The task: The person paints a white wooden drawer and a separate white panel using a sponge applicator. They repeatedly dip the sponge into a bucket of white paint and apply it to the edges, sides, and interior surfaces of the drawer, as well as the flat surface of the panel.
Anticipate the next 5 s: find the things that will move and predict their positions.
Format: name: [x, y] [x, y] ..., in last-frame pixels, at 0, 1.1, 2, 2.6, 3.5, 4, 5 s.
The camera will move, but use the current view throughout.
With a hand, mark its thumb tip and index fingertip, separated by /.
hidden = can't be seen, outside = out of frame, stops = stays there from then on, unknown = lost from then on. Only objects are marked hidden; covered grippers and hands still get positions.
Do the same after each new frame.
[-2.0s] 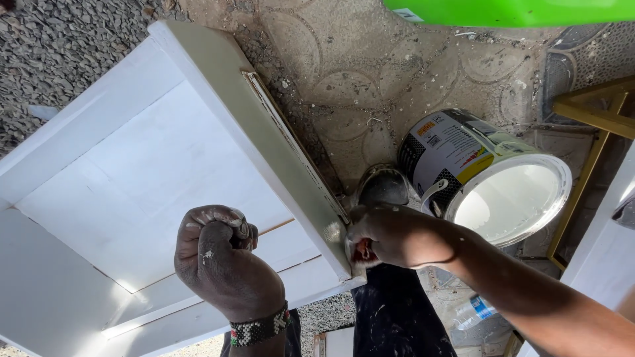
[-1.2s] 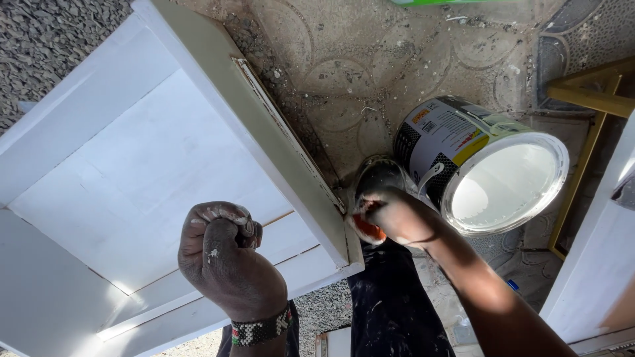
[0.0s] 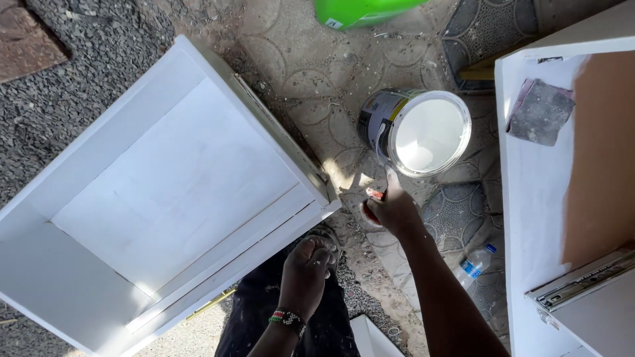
orange sponge applicator: [372, 206] [384, 195] [369, 216] [400, 209] outside outside outside
bucket of white paint: [416, 130] [419, 129] [415, 134] [422, 133] [360, 285] outside outside
left hand: [323, 258]/[330, 262] [340, 265]/[344, 266] [334, 262]/[338, 266] [338, 259]/[341, 258] outside outside [153, 266]/[167, 260]
right hand: [371, 205]/[383, 175] [386, 196]/[399, 184] [370, 206]/[381, 195] [400, 200]/[409, 198] [378, 356]/outside outside outside/[35, 350]

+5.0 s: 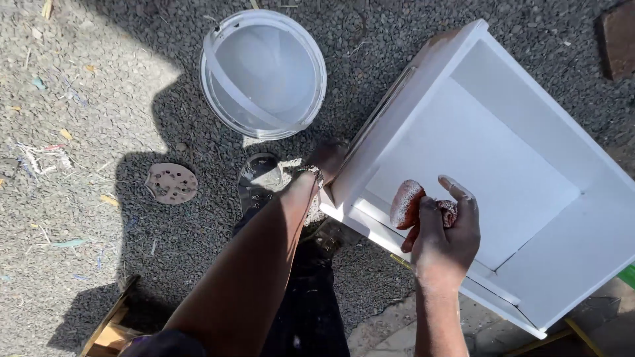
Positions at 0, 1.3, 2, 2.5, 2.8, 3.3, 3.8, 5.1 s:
orange sponge applicator: [414, 209] [449, 264] [294, 143] [299, 95] [291, 108] [300, 119] [388, 150] [393, 167]
left hand: [344, 153]/[346, 159] [364, 195]/[369, 195] [261, 227]/[274, 213] [271, 199]/[272, 178] [257, 195]/[265, 179] [254, 193]/[261, 177] [263, 196]/[280, 184] [296, 197]/[310, 190]
right hand: [431, 210]/[438, 186] [471, 253]/[468, 241] [286, 130]/[299, 138] [296, 91]/[300, 93] [287, 92]/[285, 106] [297, 101]/[295, 101] [367, 145]/[384, 140] [393, 151]/[388, 156]

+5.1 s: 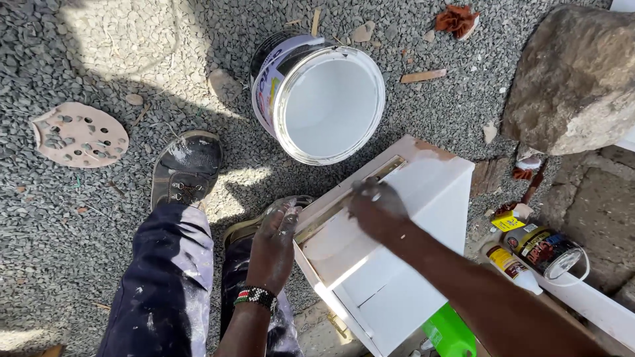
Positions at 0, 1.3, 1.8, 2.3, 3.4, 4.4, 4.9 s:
orange sponge applicator: [355, 203] [421, 163] [414, 150] [407, 148] [450, 167] [316, 272] [312, 275]
left hand: [294, 208]/[297, 202] [289, 200]/[299, 203] [296, 208]/[311, 206] [303, 213]/[317, 214] [287, 228]/[312, 206] [253, 195]/[265, 190] [243, 190]/[257, 186]
right hand: [361, 190]/[355, 192] [413, 185]/[419, 176] [407, 161]/[414, 173] [407, 152]/[417, 154] [450, 169]/[465, 158] [307, 261]/[304, 261] [311, 255]/[309, 262]

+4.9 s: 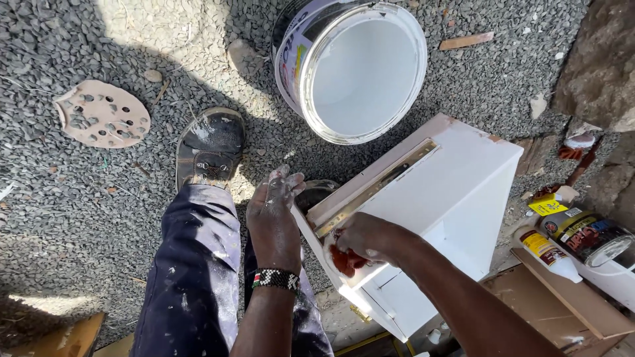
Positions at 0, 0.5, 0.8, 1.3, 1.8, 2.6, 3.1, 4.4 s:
orange sponge applicator: [344, 257] [307, 213] [363, 85] [342, 77] [359, 107] [316, 209] [317, 220] [440, 113]
left hand: [278, 171]/[291, 166] [245, 180]/[272, 172] [263, 165]/[281, 155] [266, 171]/[277, 155] [251, 169]/[267, 156] [232, 167]/[253, 161] [255, 170]/[272, 163] [319, 182]/[344, 187]
right hand: [343, 237]/[341, 243] [308, 194]/[306, 206] [358, 84]/[365, 65] [343, 71]/[338, 68] [364, 95]/[359, 94] [321, 196]/[318, 206] [330, 186]/[322, 180] [445, 117]/[441, 114]

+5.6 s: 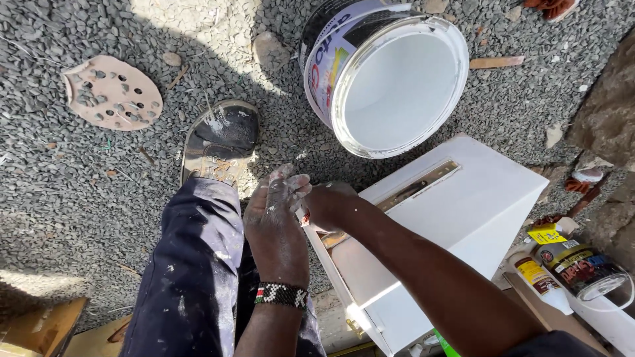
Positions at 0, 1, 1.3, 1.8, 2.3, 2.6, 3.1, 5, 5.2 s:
orange sponge applicator: [306, 218] [366, 299] [334, 276] [391, 142] [361, 83] [377, 101] [380, 132] [332, 270] [479, 177]
left hand: [277, 176]/[294, 171] [284, 177]/[295, 166] [284, 173]/[293, 162] [314, 173]/[324, 156] [307, 177]/[319, 160] [296, 176]/[309, 161] [285, 179]/[301, 162] [311, 182]/[325, 175] [316, 186]/[324, 183]
right hand: [313, 215]/[314, 222] [360, 275]/[362, 300] [337, 263]/[339, 277] [394, 129]/[401, 115] [361, 89]/[357, 83] [393, 85]/[387, 89] [388, 109]/[387, 117] [352, 246]/[365, 242] [509, 170]/[515, 163]

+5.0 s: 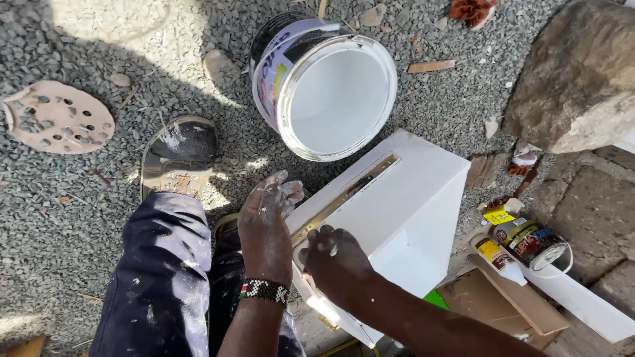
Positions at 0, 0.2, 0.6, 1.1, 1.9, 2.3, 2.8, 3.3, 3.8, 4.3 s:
orange sponge applicator: [305, 266] [429, 167] [292, 271] [293, 255] [280, 242] [325, 323] [343, 258] [361, 191] [317, 83] [335, 109]
left hand: [273, 183]/[287, 176] [278, 186]/[287, 184] [280, 180]/[291, 175] [253, 172]/[264, 166] [231, 173]/[245, 164] [218, 177]/[234, 165] [194, 171]/[211, 158] [225, 176]/[243, 164] [265, 176]/[280, 161] [258, 175]/[271, 161]
right hand: [322, 241]/[332, 236] [453, 158]/[457, 152] [300, 269]/[308, 264] [294, 249]/[302, 241] [286, 240]/[284, 226] [315, 306]/[326, 322] [253, 244]/[259, 246] [358, 174]/[367, 156] [318, 89]/[313, 77] [346, 99]/[339, 96]

